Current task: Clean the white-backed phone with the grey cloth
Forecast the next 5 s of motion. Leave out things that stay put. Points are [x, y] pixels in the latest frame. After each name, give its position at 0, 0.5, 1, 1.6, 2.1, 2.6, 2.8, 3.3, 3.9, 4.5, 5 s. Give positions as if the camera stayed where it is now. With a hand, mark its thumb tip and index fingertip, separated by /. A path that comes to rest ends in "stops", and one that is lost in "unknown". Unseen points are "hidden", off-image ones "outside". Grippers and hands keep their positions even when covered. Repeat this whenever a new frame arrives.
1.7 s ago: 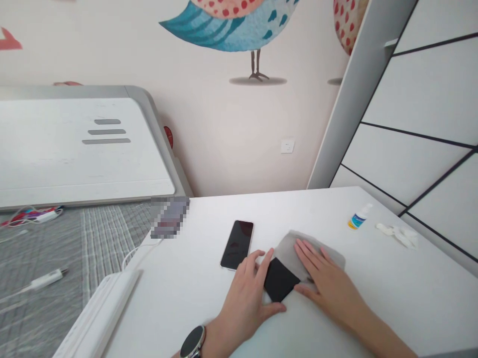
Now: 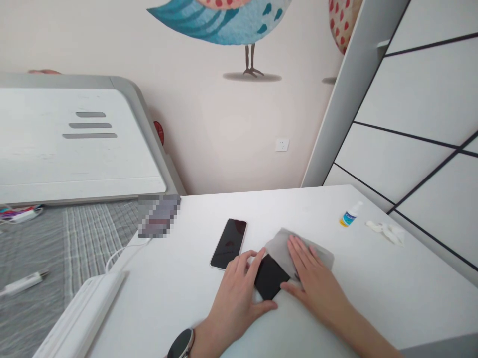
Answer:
white-backed phone: [276, 272] [287, 253] [275, 271] [275, 271] [282, 265] [283, 265] [278, 275] [283, 263] stops
grey cloth: [299, 256] [281, 271] [293, 250] [301, 254] [276, 271] [274, 273] [289, 262] [271, 279] [278, 270] [271, 275] [272, 268]
left hand: [271, 306]/[265, 252] [270, 304]/[264, 249] [270, 300]/[263, 247] [264, 296]/[258, 265] [260, 296]/[276, 283] [264, 296]/[273, 291] [266, 291]/[276, 277] [265, 299]/[272, 290] [266, 294]/[274, 283] [259, 292]/[264, 295] [262, 292]/[268, 293]
right hand: [272, 301]/[282, 253] [269, 351]/[264, 271] [269, 289]/[273, 247] [281, 283]/[291, 243] [258, 341]/[263, 269] [258, 327]/[261, 269] [262, 299]/[276, 256] [263, 350]/[260, 266] [262, 334]/[269, 258] [250, 289]/[242, 277] [260, 269]/[258, 273]

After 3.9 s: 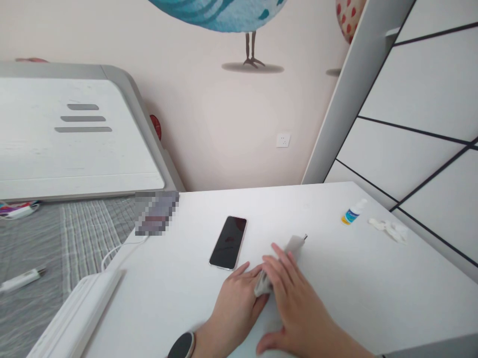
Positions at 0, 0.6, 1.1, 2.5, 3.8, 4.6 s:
grey cloth: [278, 266] [271, 272] [272, 265] [271, 267] [285, 252] [274, 266]
left hand: [265, 290]/[274, 279] [259, 288]/[264, 291] [262, 288]/[267, 289] [261, 291]/[267, 290] [260, 283]/[269, 279] [257, 283]/[263, 288]
right hand: [261, 331]/[269, 255] [249, 286]/[241, 274] [260, 266]/[258, 270] [257, 266]/[261, 270] [262, 257]/[261, 264] [264, 257]/[258, 254]

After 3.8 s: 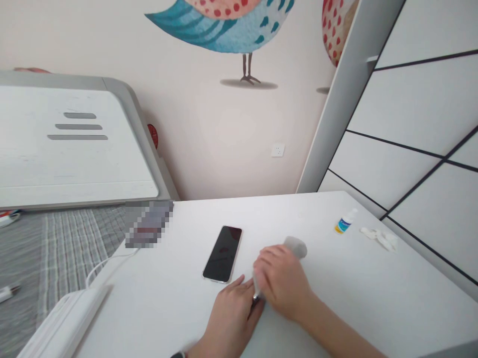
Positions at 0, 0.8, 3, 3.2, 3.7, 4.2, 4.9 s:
white-backed phone: [273, 275] [273, 271] [273, 276] [272, 278] [269, 275] [275, 273] [282, 270]
grey cloth: [280, 264] [269, 278] [269, 269] [274, 263] [257, 282] [267, 260] [294, 252]
left hand: [255, 298]/[264, 293] [253, 298]/[258, 303] [270, 281]/[272, 288] [271, 280]/[276, 287] [273, 286]/[278, 288] [272, 287]/[281, 283] [274, 282]/[282, 283]
right hand: [257, 269]/[256, 277] [259, 270]/[253, 267] [272, 247]/[270, 265] [278, 243]/[269, 255] [259, 262]/[253, 267] [253, 268]/[245, 263] [299, 233]/[293, 245]

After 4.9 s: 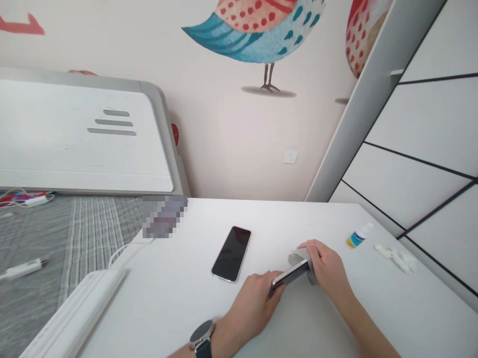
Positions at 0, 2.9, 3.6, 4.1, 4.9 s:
grey cloth: [302, 261] [279, 275] [300, 272] [298, 274] [295, 274]
right hand: [309, 242]/[302, 253] [269, 304]/[262, 267] [305, 250]/[298, 252] [299, 249]/[290, 244] [293, 250]/[284, 245]

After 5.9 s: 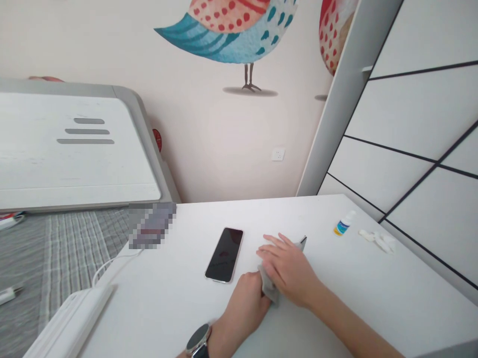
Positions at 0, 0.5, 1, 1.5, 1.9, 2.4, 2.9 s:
white-backed phone: [285, 263] [285, 264] [267, 290] [270, 281] [272, 275] [249, 297] [241, 296]
grey cloth: [275, 276] [268, 277] [276, 284] [268, 278] [275, 253] [246, 261] [239, 276]
left hand: [270, 288]/[276, 293] [269, 288]/[272, 300] [271, 286]/[279, 288] [271, 289]/[274, 297] [271, 273]/[269, 253] [247, 253]/[270, 247] [237, 252]/[264, 246]
right hand: [267, 259]/[257, 255] [259, 266]/[247, 265] [292, 250]/[253, 268] [254, 272]/[245, 271] [289, 239]/[271, 242] [254, 264]/[258, 230] [233, 280]/[233, 238]

